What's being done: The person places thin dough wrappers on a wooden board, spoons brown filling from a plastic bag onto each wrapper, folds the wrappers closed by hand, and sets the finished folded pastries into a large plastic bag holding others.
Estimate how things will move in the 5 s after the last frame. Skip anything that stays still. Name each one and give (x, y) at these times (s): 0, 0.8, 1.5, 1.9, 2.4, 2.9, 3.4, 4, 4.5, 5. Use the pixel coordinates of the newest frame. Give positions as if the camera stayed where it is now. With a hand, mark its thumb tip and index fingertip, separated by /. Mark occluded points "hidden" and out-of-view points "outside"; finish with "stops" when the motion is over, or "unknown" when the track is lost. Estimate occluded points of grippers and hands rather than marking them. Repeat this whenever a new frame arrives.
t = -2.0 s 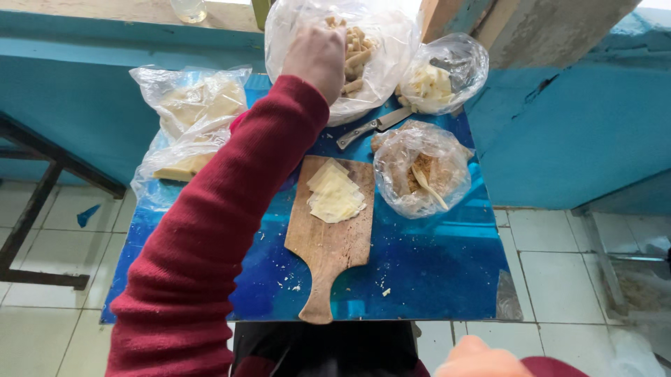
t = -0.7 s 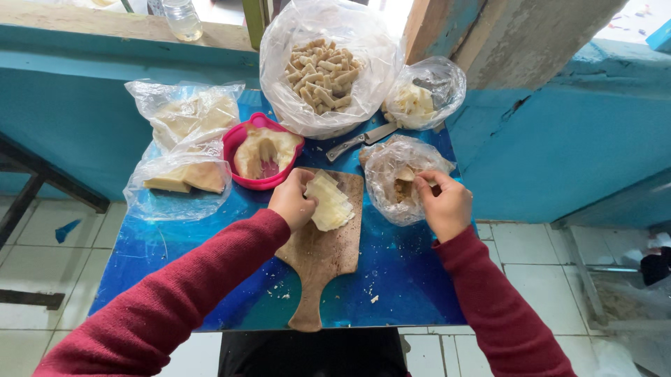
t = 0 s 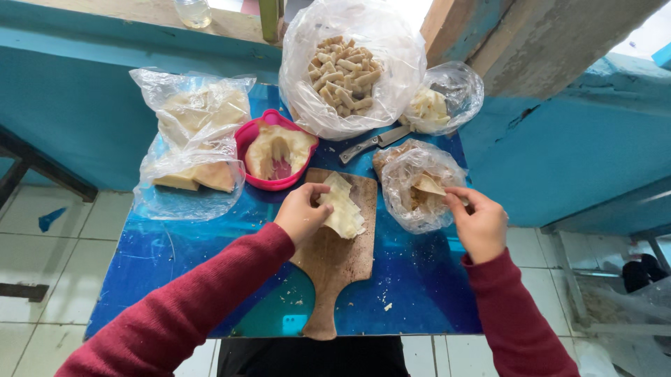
small cream plastic spoon: (437, 188) (351, 244) (342, 245) (342, 246) (447, 202) (427, 203) stops
stack of thin dough wrappers: (344, 213) (327, 235) (328, 233) (329, 227) stops
left hand: (333, 205)/(328, 187) (311, 232)/(312, 203) (314, 259)/(306, 254) (315, 255)/(308, 253) (318, 257)/(312, 255) (319, 260)/(319, 243) (318, 253)/(324, 242) (317, 261)/(319, 250) (309, 267)/(320, 252) (323, 271)/(321, 256)
right hand: (449, 196)/(448, 189) (384, 254)/(376, 247) (387, 273)/(364, 257) (391, 279)/(361, 260) (453, 216)/(459, 201) (344, 256)/(353, 247) (342, 254)/(344, 241) (337, 256)/(340, 238) (336, 260)/(331, 244) (353, 269)/(335, 245)

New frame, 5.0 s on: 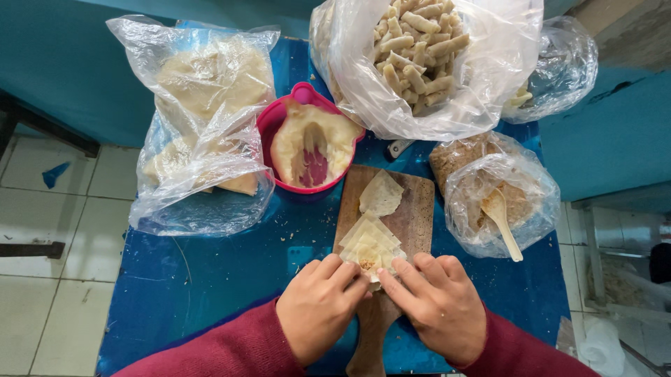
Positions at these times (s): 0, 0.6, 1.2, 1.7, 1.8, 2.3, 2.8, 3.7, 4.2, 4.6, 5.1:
thin dough wrapper: (371, 266) (371, 267) (372, 262) (373, 259) (373, 261) (372, 257) (371, 260) (370, 257) (368, 255) (364, 253) (372, 259)
left hand: (366, 300)/(365, 281) (370, 304)/(364, 282) (369, 297)/(362, 278) (361, 276)/(360, 274) (358, 271)/(359, 272) (357, 269)/(357, 269) (360, 268)/(357, 267) (352, 268)/(354, 262) (352, 270)/(354, 259) (352, 268)/(349, 261) (360, 278)/(362, 270)
right hand: (402, 297)/(382, 269) (398, 286)/(372, 263) (388, 286)/(380, 268) (381, 270)/(384, 266) (384, 284)/(386, 270) (376, 283)/(385, 272) (376, 275)/(383, 271) (382, 265)/(369, 254) (378, 265)/(367, 249) (382, 269)/(366, 256) (380, 271)/(379, 266)

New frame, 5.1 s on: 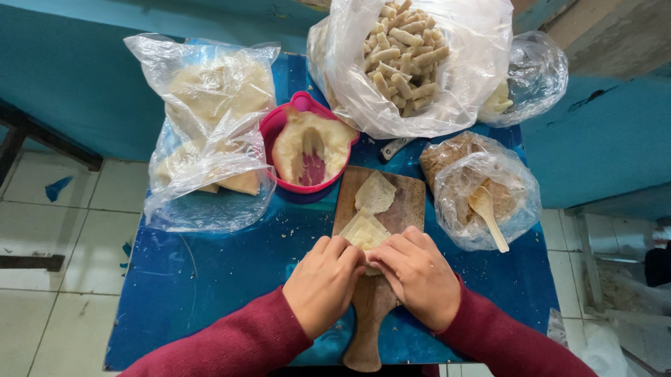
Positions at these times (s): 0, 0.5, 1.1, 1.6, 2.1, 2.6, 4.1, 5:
thin dough wrapper: (368, 253) (365, 249) (365, 247) (366, 246) (364, 244) (363, 247) (363, 229) (368, 223)
left hand: (357, 272)/(359, 265) (360, 266)/(355, 255) (348, 276)/(356, 257) (361, 263)/(354, 253) (348, 255)/(353, 252) (354, 264)/(354, 254) (350, 251)/(352, 245) (365, 245)/(361, 210)
right hand: (375, 264)/(375, 259) (372, 251)/(373, 249) (373, 260)/(375, 251) (371, 255)/(377, 249) (371, 252)/(374, 245) (377, 257)/(371, 252) (378, 248)/(368, 241) (390, 227)/(385, 212)

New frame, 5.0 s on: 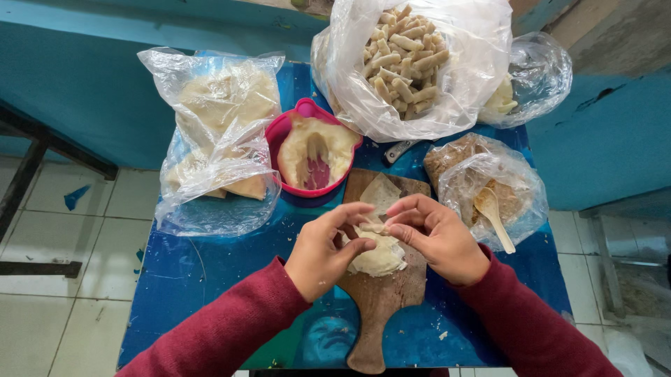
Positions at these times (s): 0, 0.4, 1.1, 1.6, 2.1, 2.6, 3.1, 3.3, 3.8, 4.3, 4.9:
thin dough wrapper: (373, 226) (287, 171) (305, 167) (348, 201) (346, 201) (349, 205) (348, 204) (347, 203) (349, 204) (344, 207) (350, 207)
left hand: (370, 248)/(366, 213) (294, 177)/(281, 170) (303, 172)/(288, 127) (342, 205)/(336, 158) (344, 209)/(339, 166) (346, 209)/(341, 165) (345, 210)/(339, 165) (345, 211)/(338, 165) (351, 215)/(351, 181) (348, 216)/(346, 170) (350, 219)/(341, 164)
right hand: (395, 230)/(390, 215) (348, 228)/(347, 178) (323, 205)/(321, 164) (362, 224)/(359, 203) (370, 222)/(360, 210) (364, 228)/(367, 214) (367, 225)/(366, 209) (364, 226)/(363, 213) (360, 234)/(360, 206) (363, 237)/(373, 208) (359, 240)/(364, 221)

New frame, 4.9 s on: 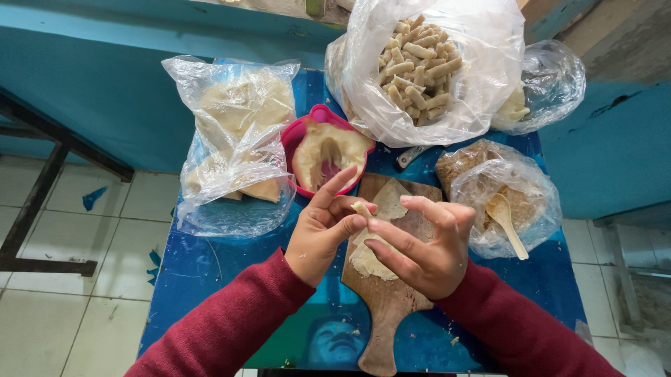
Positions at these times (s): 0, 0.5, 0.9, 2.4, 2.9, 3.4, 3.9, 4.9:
small cream plastic spoon: (505, 223) (505, 223) (505, 223) (513, 201) (528, 216) (411, 255) (403, 259) (509, 223)
thin dough wrapper: hidden hidden hidden (387, 256) (387, 256) (387, 256) (387, 256) (374, 252)
left hand: (363, 222)/(354, 168) (359, 207)/(354, 161) (453, 69)/(489, 38) (367, 265)/(358, 262) (369, 269)/(365, 254) (362, 261)/(358, 251) (364, 264)/(358, 259) (350, 258)/(348, 249)
right hand: (371, 243)/(377, 224) (390, 238)/(397, 221) (416, 247)/(389, 231) (527, 201)/(521, 198) (568, 224)/(555, 221) (444, 260)/(436, 254) (440, 287)/(428, 272) (370, 285)/(375, 274)

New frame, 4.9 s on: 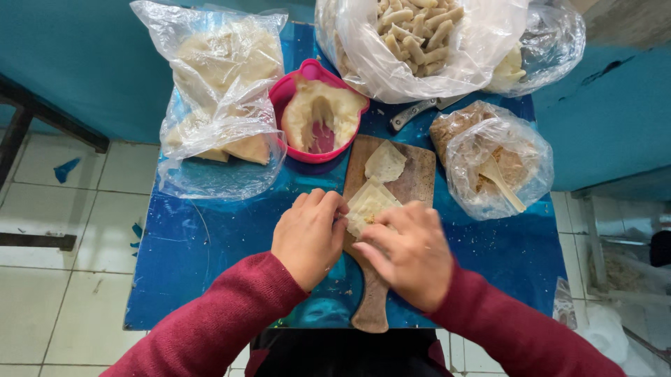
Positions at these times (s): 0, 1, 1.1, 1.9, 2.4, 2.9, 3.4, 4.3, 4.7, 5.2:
thin dough wrapper: (367, 216) (374, 221) (378, 222) (380, 219) (378, 218) (377, 215) (377, 213) (378, 214) (377, 215) (384, 221)
left hand: (343, 222)/(341, 212) (353, 229)/(361, 220) (354, 228)/(359, 220) (367, 229)/(369, 219) (356, 236)/(371, 226) (366, 238)/(367, 226) (361, 217)/(359, 221) stops
right hand: (363, 246)/(369, 236) (387, 227)/(390, 222) (400, 227)/(408, 222) (394, 226)/(400, 220) (394, 232)/(390, 219) (387, 236)/(383, 222) (387, 235)/(387, 222) (382, 237)/(379, 223) (389, 238)/(380, 221) (402, 239)/(400, 225)

